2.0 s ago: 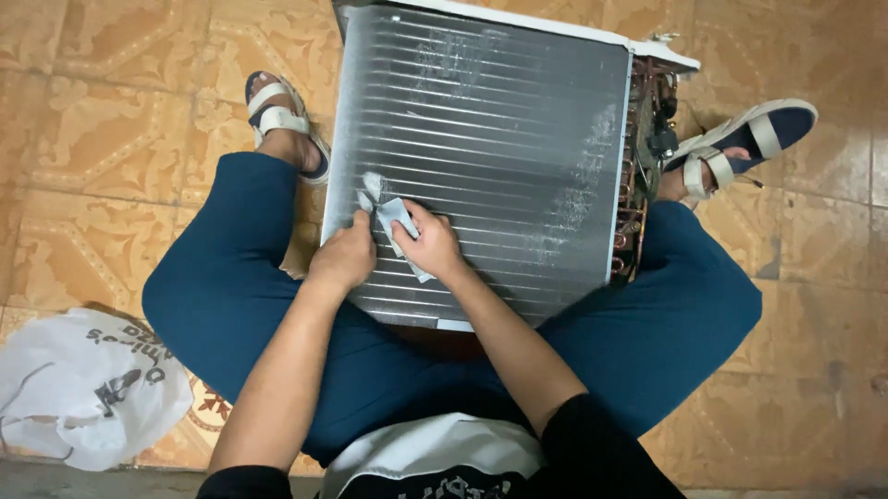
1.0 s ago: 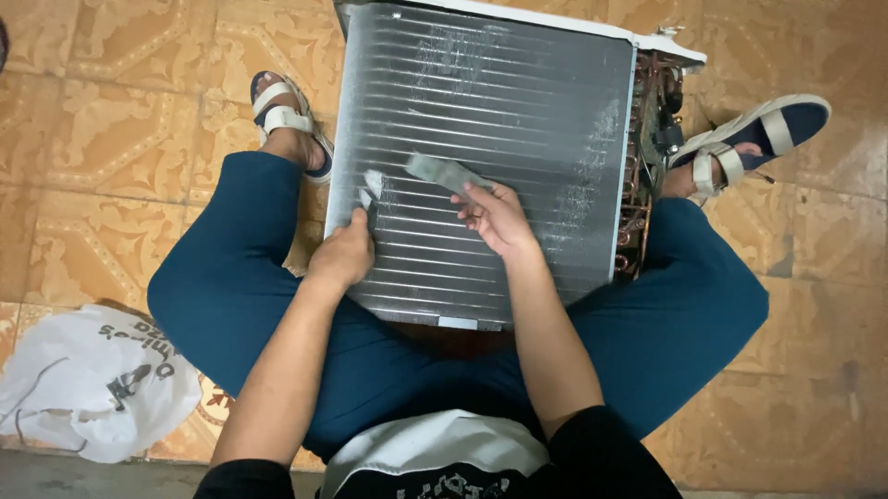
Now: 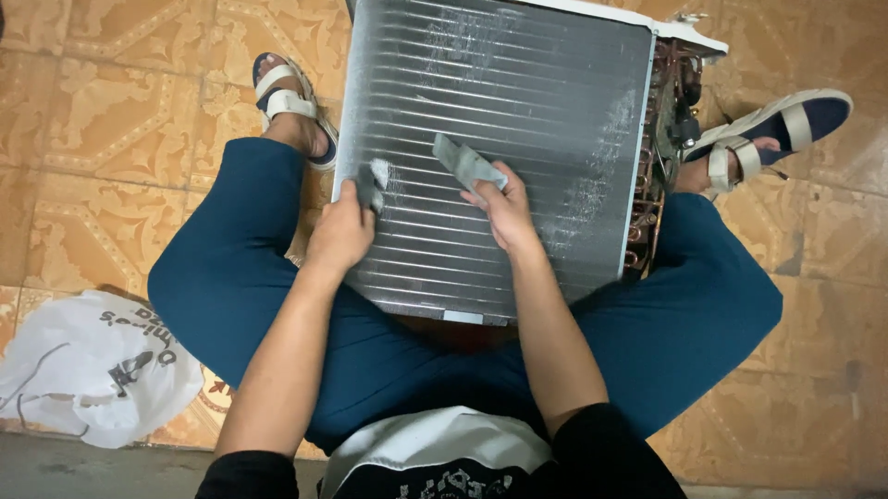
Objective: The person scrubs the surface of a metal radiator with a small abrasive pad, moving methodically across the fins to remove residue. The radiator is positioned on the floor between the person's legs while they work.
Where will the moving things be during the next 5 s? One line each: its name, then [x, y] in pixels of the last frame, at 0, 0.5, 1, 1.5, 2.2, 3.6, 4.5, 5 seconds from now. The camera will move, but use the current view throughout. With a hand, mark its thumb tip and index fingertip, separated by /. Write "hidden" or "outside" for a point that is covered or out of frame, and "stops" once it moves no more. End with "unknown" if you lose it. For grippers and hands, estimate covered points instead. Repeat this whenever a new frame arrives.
pale grey rectangular pad: [469, 166] [480, 177] [450, 191] [434, 192] [416, 196] stops
right hand: [472, 178]/[477, 172] [481, 170]/[486, 157] [442, 199]/[459, 169] [423, 221]/[443, 172] [405, 195]/[415, 176] stops

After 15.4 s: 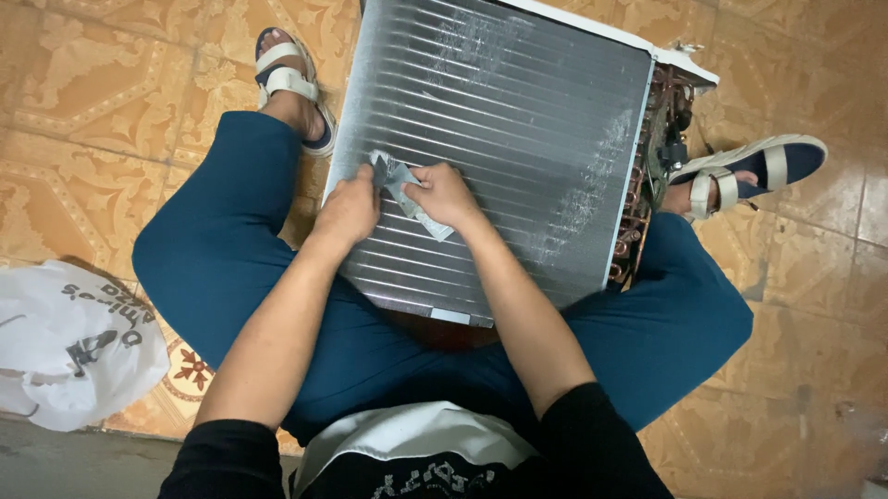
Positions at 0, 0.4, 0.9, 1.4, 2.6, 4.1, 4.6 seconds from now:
pale grey rectangular pad: [415, 200] [413, 201] [417, 191] [416, 196] [469, 185] stops
small metal scraper blade: [379, 172] [380, 172] [380, 173] [382, 173] [381, 177] [409, 206] [437, 155]
left hand: [371, 193]/[368, 185] [369, 197]/[367, 180] [369, 196]/[369, 182] [372, 198]/[371, 182] [374, 203]/[369, 187] [469, 288]/[453, 255] [430, 171]/[422, 152]
right hand: [405, 192]/[401, 179] [402, 189]/[402, 176] [410, 182]/[408, 167] [408, 186]/[407, 171] [469, 174]/[478, 163] [459, 199]/[482, 181] [463, 196]/[484, 177]

